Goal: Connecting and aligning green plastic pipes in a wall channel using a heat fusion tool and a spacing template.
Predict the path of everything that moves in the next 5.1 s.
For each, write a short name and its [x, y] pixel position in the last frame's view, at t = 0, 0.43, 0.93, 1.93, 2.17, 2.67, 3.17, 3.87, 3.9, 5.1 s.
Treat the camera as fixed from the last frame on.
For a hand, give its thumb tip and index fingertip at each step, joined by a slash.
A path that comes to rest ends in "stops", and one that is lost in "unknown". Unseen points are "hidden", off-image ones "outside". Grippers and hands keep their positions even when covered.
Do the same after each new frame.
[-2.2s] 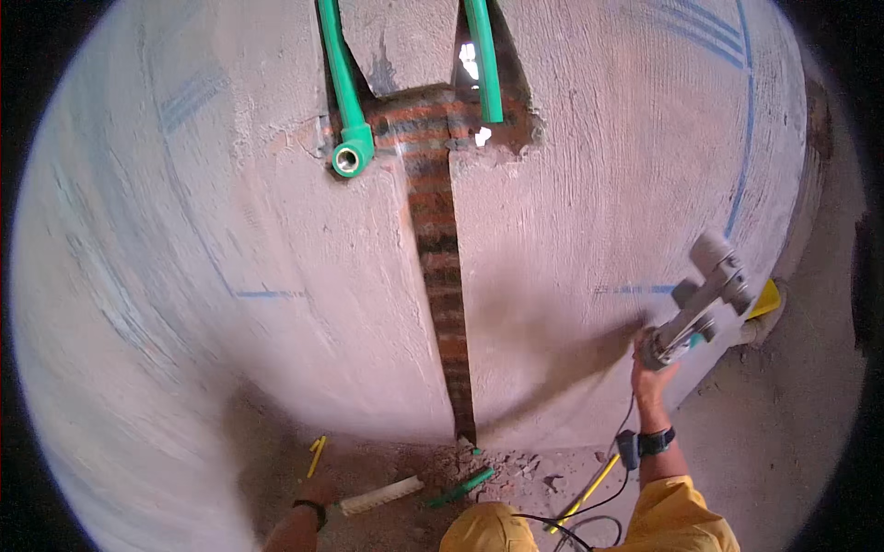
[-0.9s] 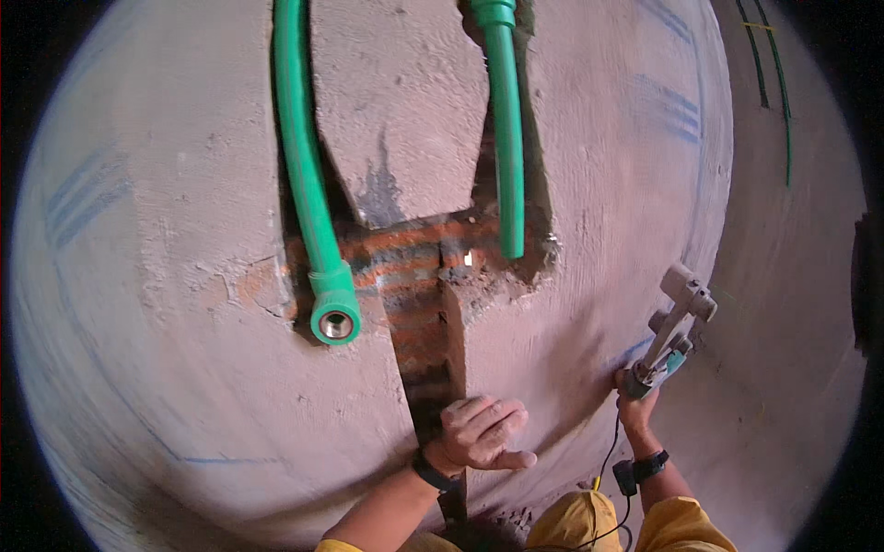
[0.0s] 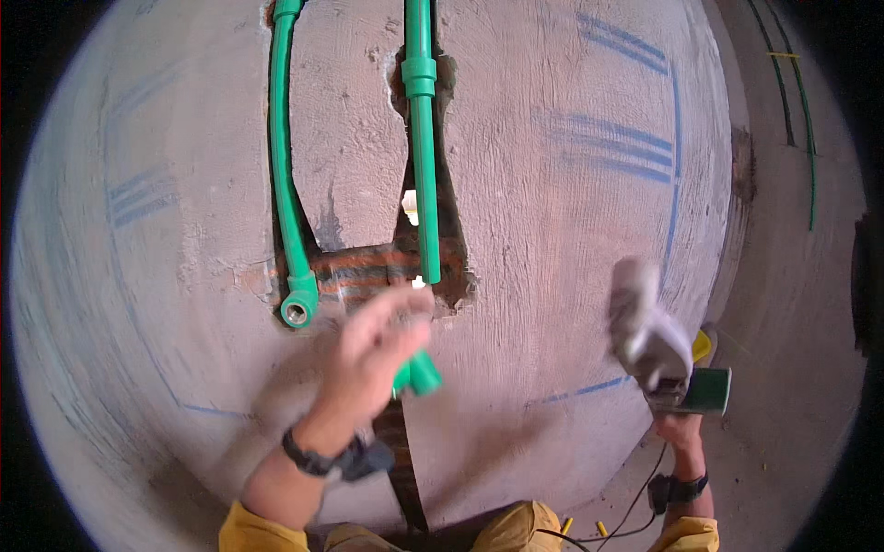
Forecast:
green and silver heat fusion tool: [670, 375] [587, 359] [582, 345] [529, 341] [526, 344] [529, 340] [541, 345] [532, 320] stops
green threaded elbow fitting: [417, 373] [396, 310] [393, 293] [401, 288] [394, 293] [473, 494] [447, 406] [451, 381] stops
straight green pipe with coupling: [424, 159] [424, 159] [422, 147] [440, 147] [433, 146] [437, 160] [449, 165] [445, 149] [445, 148] [448, 132]
left hand: [425, 344]/[432, 310] [415, 241]/[420, 241] [427, 231]/[417, 256] [443, 232]/[415, 255] [426, 221]/[406, 251] [455, 484]/[484, 485] [448, 424]/[472, 381] [467, 390]/[451, 346] [467, 390]/[448, 343] [466, 390]/[452, 339]
right hand: [650, 395]/[664, 372] [634, 352]/[641, 339] [641, 331]/[648, 316] [594, 328]/[596, 301] [592, 325]/[596, 304] [591, 325]/[596, 302] [605, 327]/[609, 306] [596, 311]/[598, 287] [595, 309]/[597, 286] [589, 307]/[592, 281]

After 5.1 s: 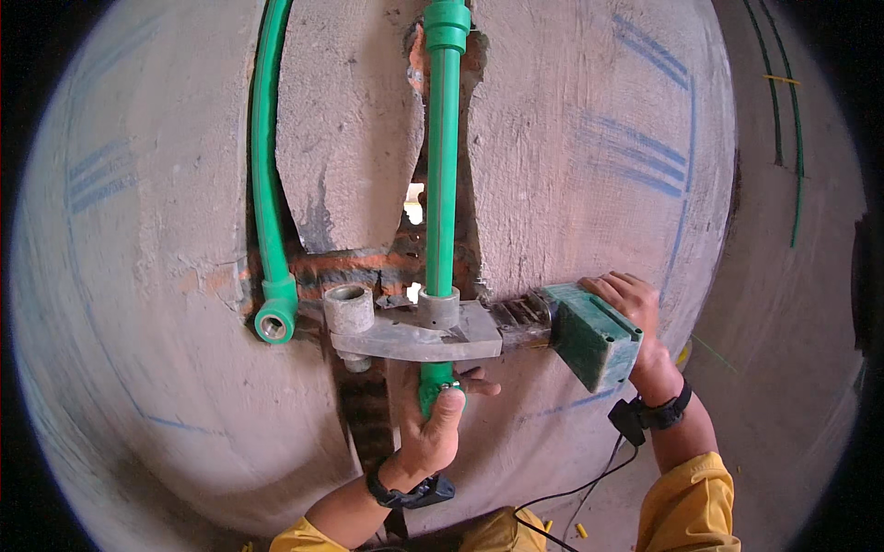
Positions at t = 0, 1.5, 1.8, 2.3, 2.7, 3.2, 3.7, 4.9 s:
green and silver heat fusion tool: [522, 322] [522, 316] [522, 318] [547, 355] [559, 378] [557, 375] [568, 367] [552, 355]
green threaded elbow fitting: [437, 386] [440, 375] [441, 377] [444, 426] [452, 451] [457, 438] [462, 440] [466, 448]
straight green pipe with coupling: [443, 138] [450, 141] [452, 142] [452, 147] [455, 145] [455, 143] [460, 145] [450, 145]
left hand: [454, 392]/[442, 341] [467, 378]/[459, 348] [471, 377]/[455, 344] [491, 425]/[454, 379] [474, 457]/[405, 403] [486, 431]/[434, 382] [507, 436]/[459, 383] [497, 454]/[479, 411]
right hand: [580, 313]/[583, 287] [581, 315]/[582, 286] [583, 318]/[583, 288] [623, 343]/[626, 309] [640, 365]/[643, 329] [658, 375]/[665, 326] [646, 342]/[651, 309] [613, 334]/[614, 305]

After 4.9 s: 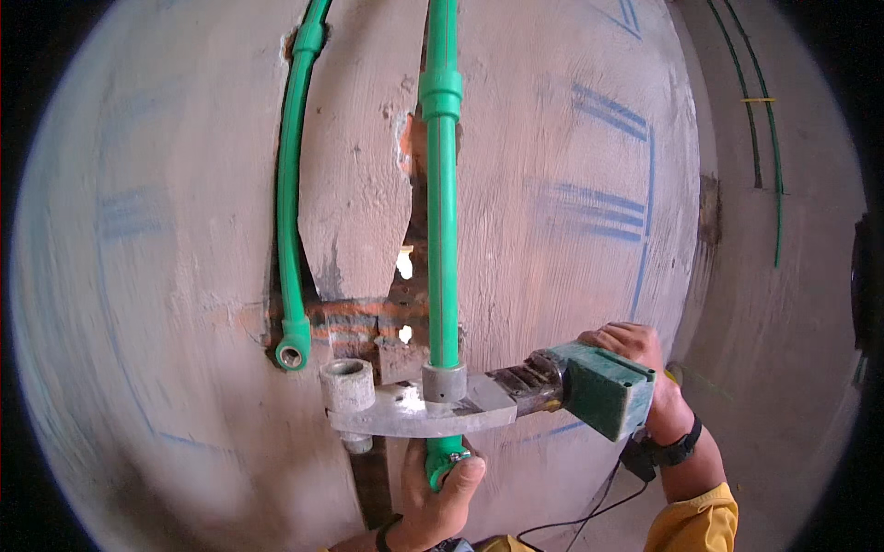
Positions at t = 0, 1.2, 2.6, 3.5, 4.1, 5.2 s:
green and silver heat fusion tool: [525, 388] [533, 403] [519, 386] [510, 374] stops
green threaded elbow fitting: [445, 460] [446, 451] [437, 448] [432, 419] stops
left hand: [469, 463]/[458, 431] [468, 449]/[449, 418] [455, 451]/[447, 422] [459, 418]/[438, 381] [455, 418]/[450, 392] [446, 424]/[443, 397]
right hand: [580, 369]/[580, 345] [625, 396]/[628, 365] [581, 369]/[579, 341] [579, 370]/[576, 338] [573, 370]/[571, 341] [568, 373]/[568, 343]

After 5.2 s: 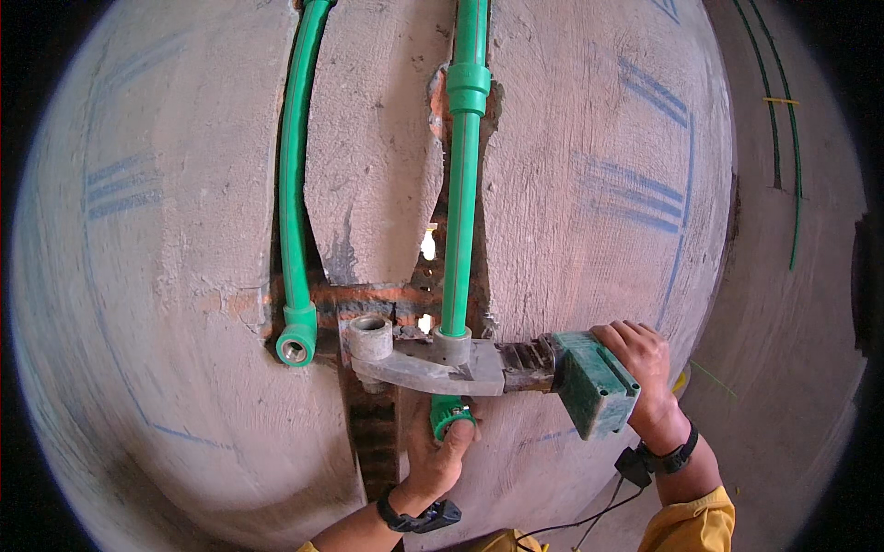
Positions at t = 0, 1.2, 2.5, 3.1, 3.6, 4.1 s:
green and silver heat fusion tool: [528, 366] [529, 364] [512, 390] [648, 536] [624, 544] [624, 544]
green threaded elbow fitting: [449, 415] [455, 416] [463, 239] [411, 229] [369, 222] [425, 259]
straight green pipe with coupling: [463, 193] [466, 190] [471, 174] [440, 197] [419, 213] [461, 196]
left hand: [464, 423]/[459, 389] [478, 419]/[448, 374] [464, 195]/[472, 240] unknown
right hand: [592, 369]/[595, 337] [592, 360]/[596, 335] [575, 404]/[575, 379] outside [570, 528]/[569, 531] [604, 380]/[595, 378]

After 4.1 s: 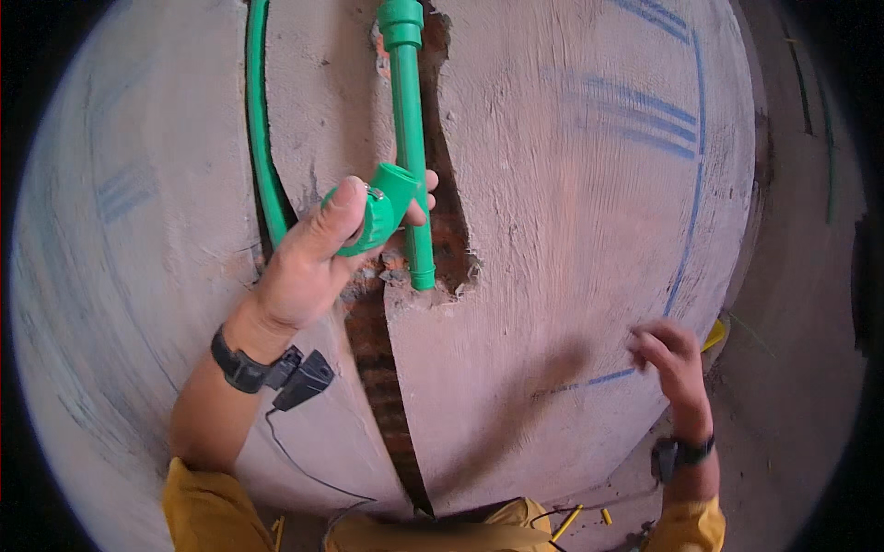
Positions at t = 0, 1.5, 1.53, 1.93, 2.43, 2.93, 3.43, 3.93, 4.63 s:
green threaded elbow fitting: [378, 210] [443, 338] [443, 338] [441, 340] [441, 336] [439, 327] [445, 323] [432, 321] [420, 290]
straight green pipe with coupling: [410, 138] [419, 116] [418, 116] [421, 119] [424, 119] [430, 114] [423, 118] [415, 121] [406, 129]
left hand: [325, 179]/[416, 210] [464, 356]/[447, 305] [464, 356]/[446, 304] [461, 352]/[446, 304] [447, 342]/[434, 290] [453, 339]/[437, 265] [465, 337]/[439, 266] [457, 327]/[429, 273] [422, 298]/[405, 266]
right hand: [637, 345]/[629, 343] [394, 138]/[420, 176] [394, 137]/[420, 175] [394, 145]/[420, 178] [394, 152]/[419, 180] [403, 148]/[420, 187] unknown

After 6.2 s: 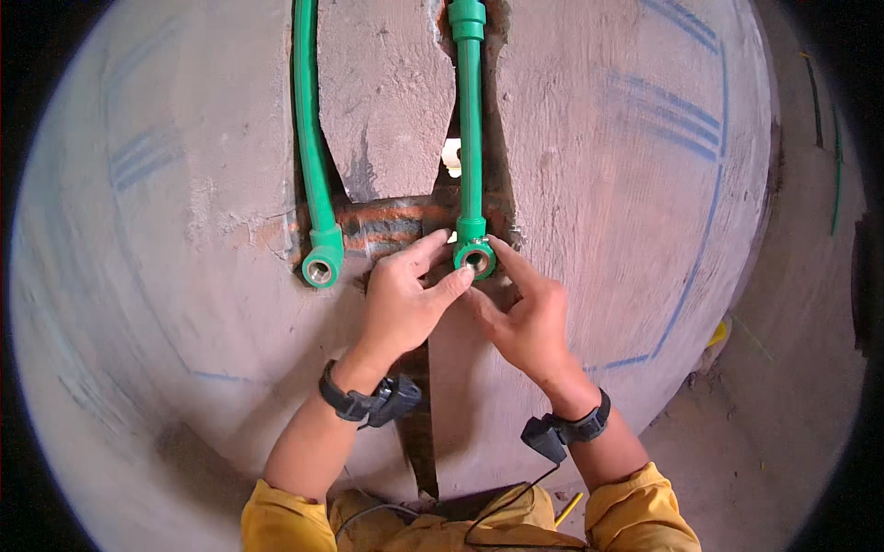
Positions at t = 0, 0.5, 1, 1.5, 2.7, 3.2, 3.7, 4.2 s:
green threaded elbow fitting: [474, 253] [473, 255] [472, 257] [476, 254] [475, 223] stops
straight green pipe with coupling: [470, 113] [469, 112] [466, 111] [472, 114] [481, 137] stops
white notched spacing template: hidden hidden hidden hidden [330, 484] [523, 291] [519, 242] [516, 209]
left hand: [468, 270]/[446, 230] [473, 279]/[451, 228] [478, 274]/[451, 221] [474, 277]/[449, 221] [312, 501]/[302, 487] [484, 384]/[454, 332] [438, 398]/[441, 387] [442, 405]/[442, 395]
right hand: [473, 290]/[490, 239] [472, 290]/[491, 241] [463, 288]/[485, 243] [467, 285]/[489, 240] [532, 369]/[528, 368] [476, 345]/[493, 321] [504, 264]/[516, 258] [501, 263]/[523, 245]

